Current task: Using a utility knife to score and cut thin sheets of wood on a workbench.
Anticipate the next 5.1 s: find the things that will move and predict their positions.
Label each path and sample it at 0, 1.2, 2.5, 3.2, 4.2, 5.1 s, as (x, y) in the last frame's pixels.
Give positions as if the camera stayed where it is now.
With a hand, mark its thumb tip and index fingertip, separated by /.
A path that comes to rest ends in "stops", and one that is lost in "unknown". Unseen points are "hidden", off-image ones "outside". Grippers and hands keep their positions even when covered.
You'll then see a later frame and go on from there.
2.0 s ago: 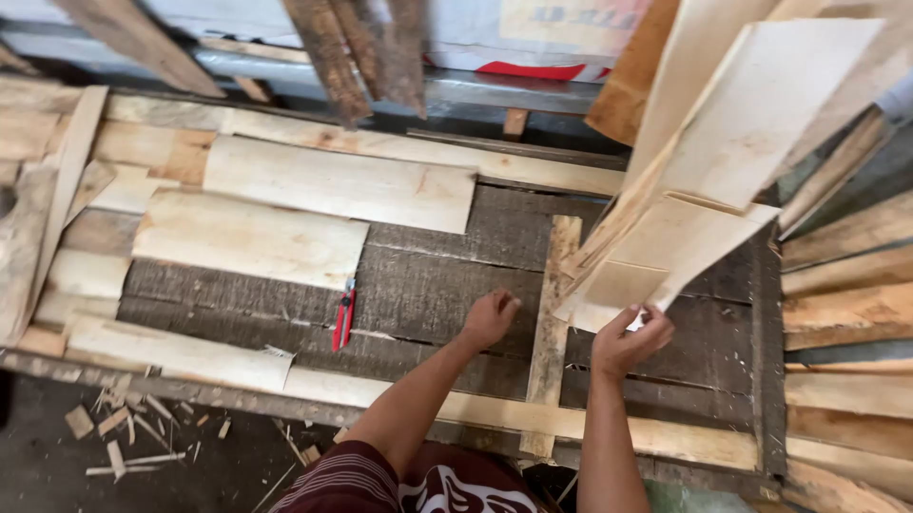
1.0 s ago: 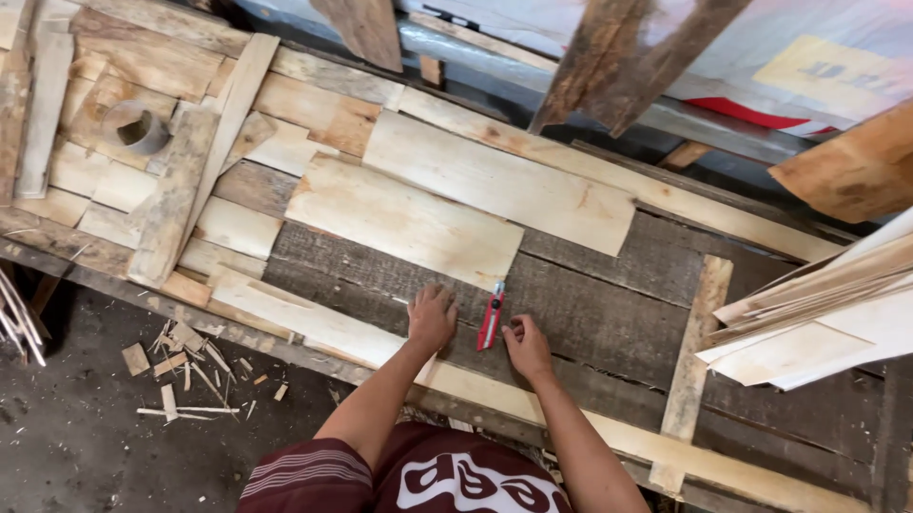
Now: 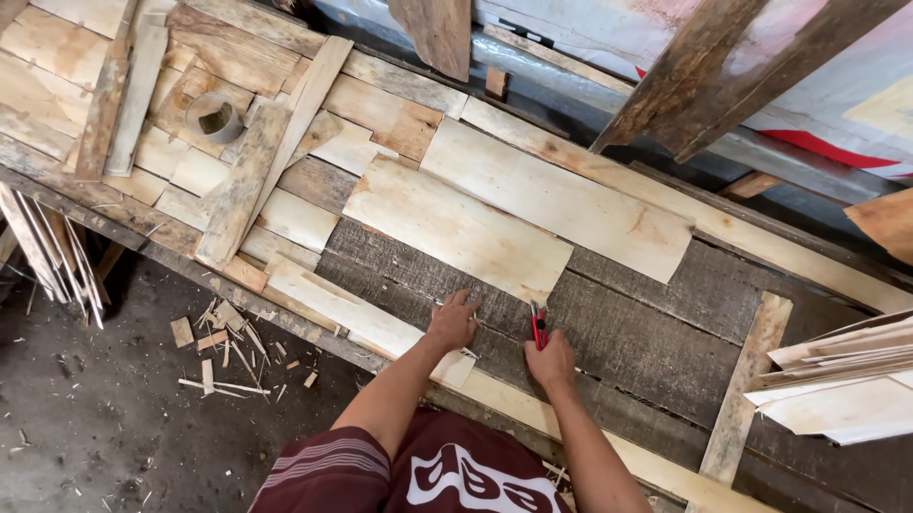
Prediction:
red utility knife: (538, 328) (529, 238) (593, 260) (568, 257) (620, 335) (532, 229)
long pale yellowish veneer sheet: (456, 232) (453, 215) (496, 224) (497, 229) (486, 295) (477, 292)
left hand: (478, 323)/(479, 301) (363, 204)/(359, 184) (379, 223)/(387, 204) (406, 234)/(407, 211) (396, 245)/(386, 257) (407, 239)/(405, 219)
right hand: (532, 341)/(550, 343) (544, 266)/(559, 267) (597, 282)/(615, 289) (574, 290)/(596, 279) (625, 359)/(637, 370) (535, 261)/(542, 258)

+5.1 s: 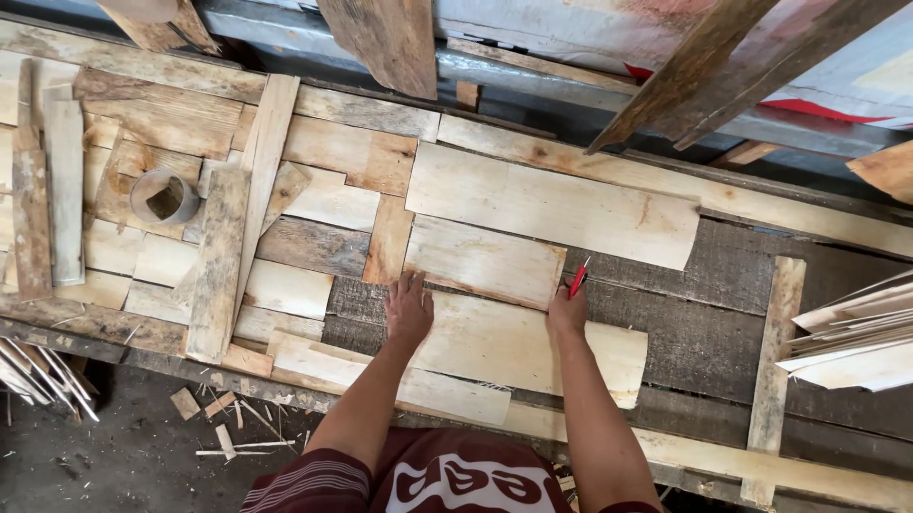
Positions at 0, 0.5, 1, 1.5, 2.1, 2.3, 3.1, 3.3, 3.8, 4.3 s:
red utility knife: (578, 281) (590, 284) (462, 289) (453, 301) (539, 306) (536, 303) (531, 222) (531, 209) (539, 208) (622, 272)
long pale yellowish veneer sheet: (525, 346) (525, 346) (525, 346) (514, 327) (508, 326) (510, 318) (535, 258) (538, 243) (543, 244) (543, 252)
short whitish veneer piece with orange edge: (485, 262) (496, 265) (401, 226) (308, 190) (325, 196) stops
left hand: (430, 295)/(421, 272) (420, 287)/(412, 291) (401, 295)/(403, 284) (292, 260)/(283, 246) (406, 293)/(399, 289) (406, 279)/(408, 278) (412, 245)/(415, 230) (412, 244)/(416, 228) (422, 248)/(423, 235) (444, 276)/(435, 243)
right hand: (563, 286)/(568, 279) (569, 287)/(566, 286) (442, 286)/(444, 280) (437, 309)/(433, 302) (521, 312)/(521, 304) (524, 304)/(527, 295) (527, 231)/(534, 230) (529, 218)/(537, 215) (534, 216)/(544, 211) (611, 278)/(626, 276)

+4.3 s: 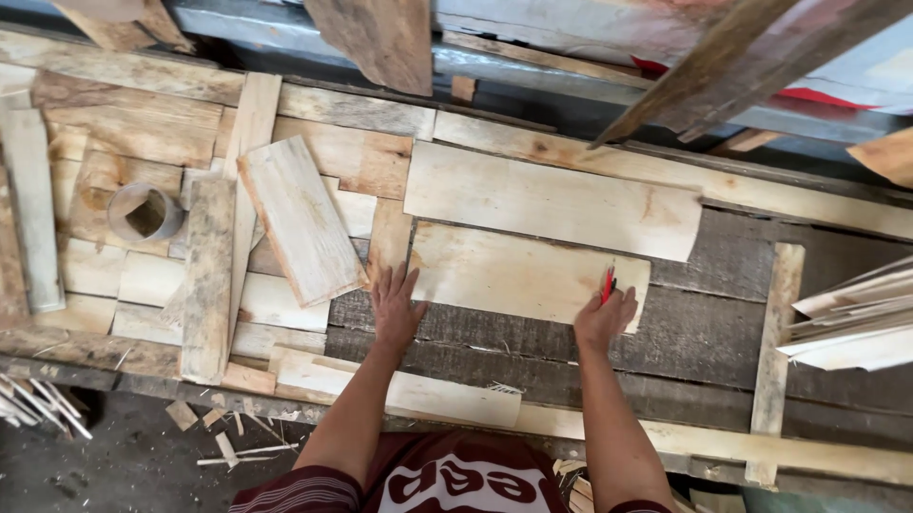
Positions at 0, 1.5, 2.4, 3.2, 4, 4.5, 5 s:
red utility knife: (608, 286) (640, 307) (587, 308) (585, 310) (633, 314) (632, 312) (562, 304)
left hand: (428, 304)/(416, 270) (425, 304)/(419, 275) (408, 313)/(402, 290) (427, 312)/(408, 288) (427, 306)/(411, 279) (410, 303)/(410, 279) (409, 294)/(410, 272)
right hand: (597, 293)/(612, 290) (628, 310)/(640, 306) (577, 315)/(592, 306) (577, 318)/(592, 309) (622, 319)/(643, 315) (621, 318)/(642, 309) (554, 310)/(560, 297)

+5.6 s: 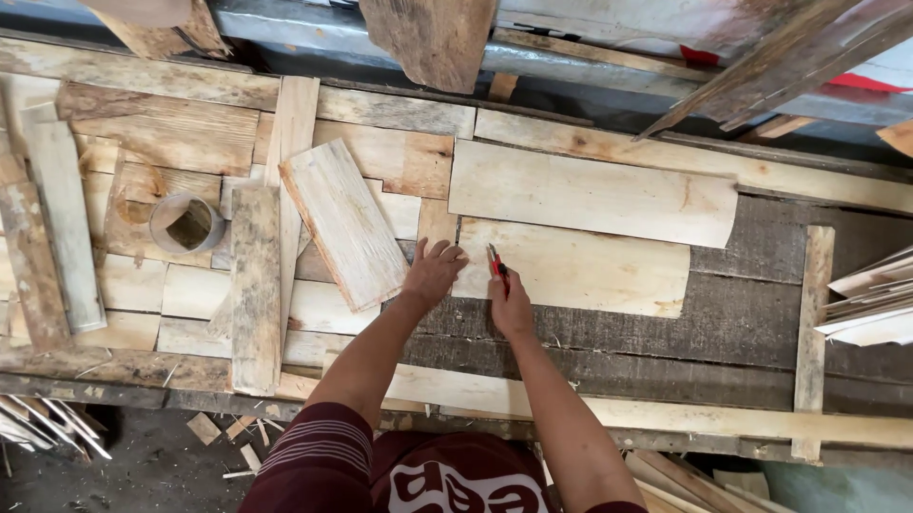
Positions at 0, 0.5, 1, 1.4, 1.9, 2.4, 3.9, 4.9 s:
red utility knife: (498, 268) (489, 280) (477, 250) (470, 244) (468, 243) (463, 242) (475, 247) (468, 240)
right hand: (497, 276)/(501, 266) (484, 290)/(496, 283) (477, 267)/(488, 232) (469, 258)/(479, 227) (466, 254)/(478, 225) (460, 252)/(476, 223) (474, 258)/(487, 229) (463, 251)/(481, 223)

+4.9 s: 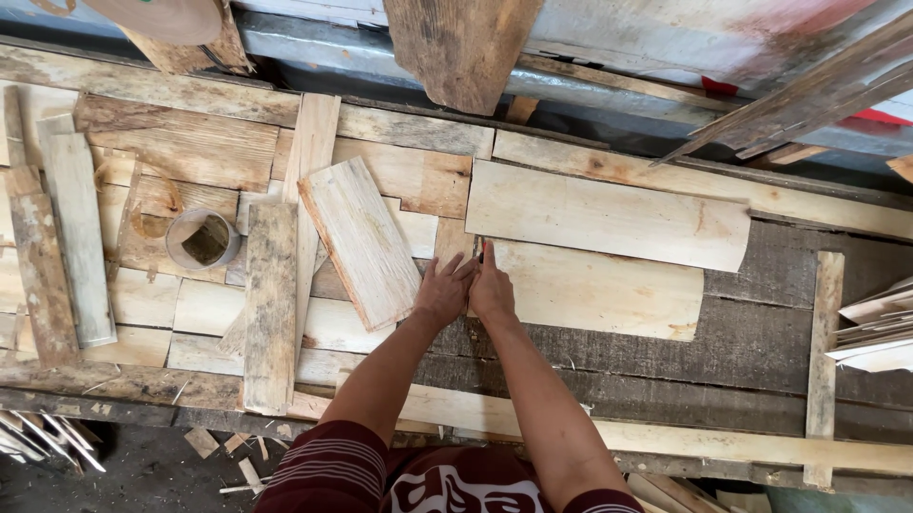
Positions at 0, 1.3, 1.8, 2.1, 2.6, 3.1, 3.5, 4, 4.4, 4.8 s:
left hand: (467, 293)/(477, 267) (470, 293)/(479, 266) (478, 280)/(479, 243) (479, 282)/(481, 239) (484, 277)/(486, 234) (476, 269)/(484, 233) (471, 267)/(482, 233) stops
right hand: (476, 267)/(493, 239) (481, 272)/(495, 248) (488, 285)/(499, 249) (488, 283)/(498, 250) (486, 282)/(501, 247) (484, 276)/(498, 247) (481, 278)/(496, 247) (480, 283)/(494, 252) stops

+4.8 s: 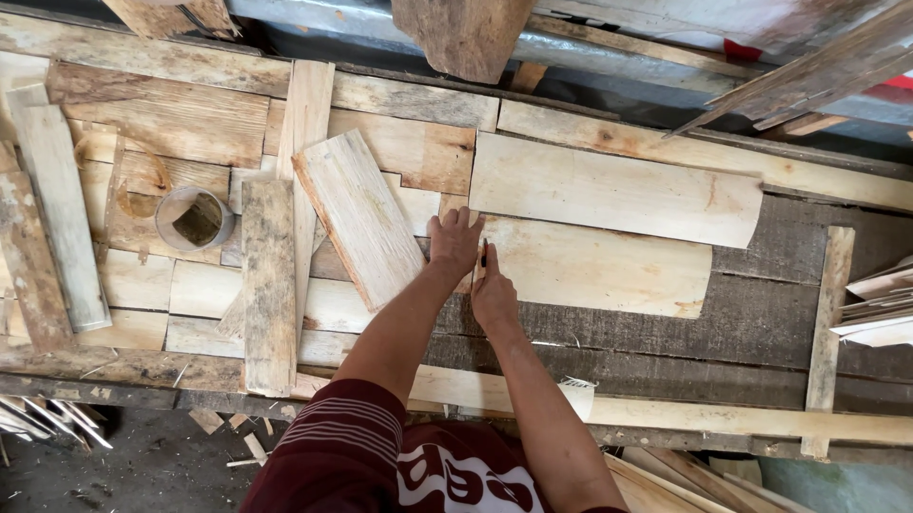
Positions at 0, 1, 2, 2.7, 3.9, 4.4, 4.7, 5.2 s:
red utility knife: (484, 259) (484, 268) (483, 291) (481, 294) (479, 326) (483, 329) (497, 320) (494, 284)
left hand: (468, 247)/(479, 215) (468, 245)/(479, 212) (469, 246)/(480, 213) (463, 289)/(477, 263) (472, 289)/(477, 263) (471, 289)/(477, 263) (472, 291)/(474, 254) (471, 289)/(476, 255)
right hand: (482, 276)/(495, 243) (479, 287)/(497, 252) (478, 310)/(496, 273) (477, 310)/(493, 275) (476, 344)/(493, 307) (482, 350)/(496, 312) (498, 338)/(512, 305) (492, 301)/(506, 268)

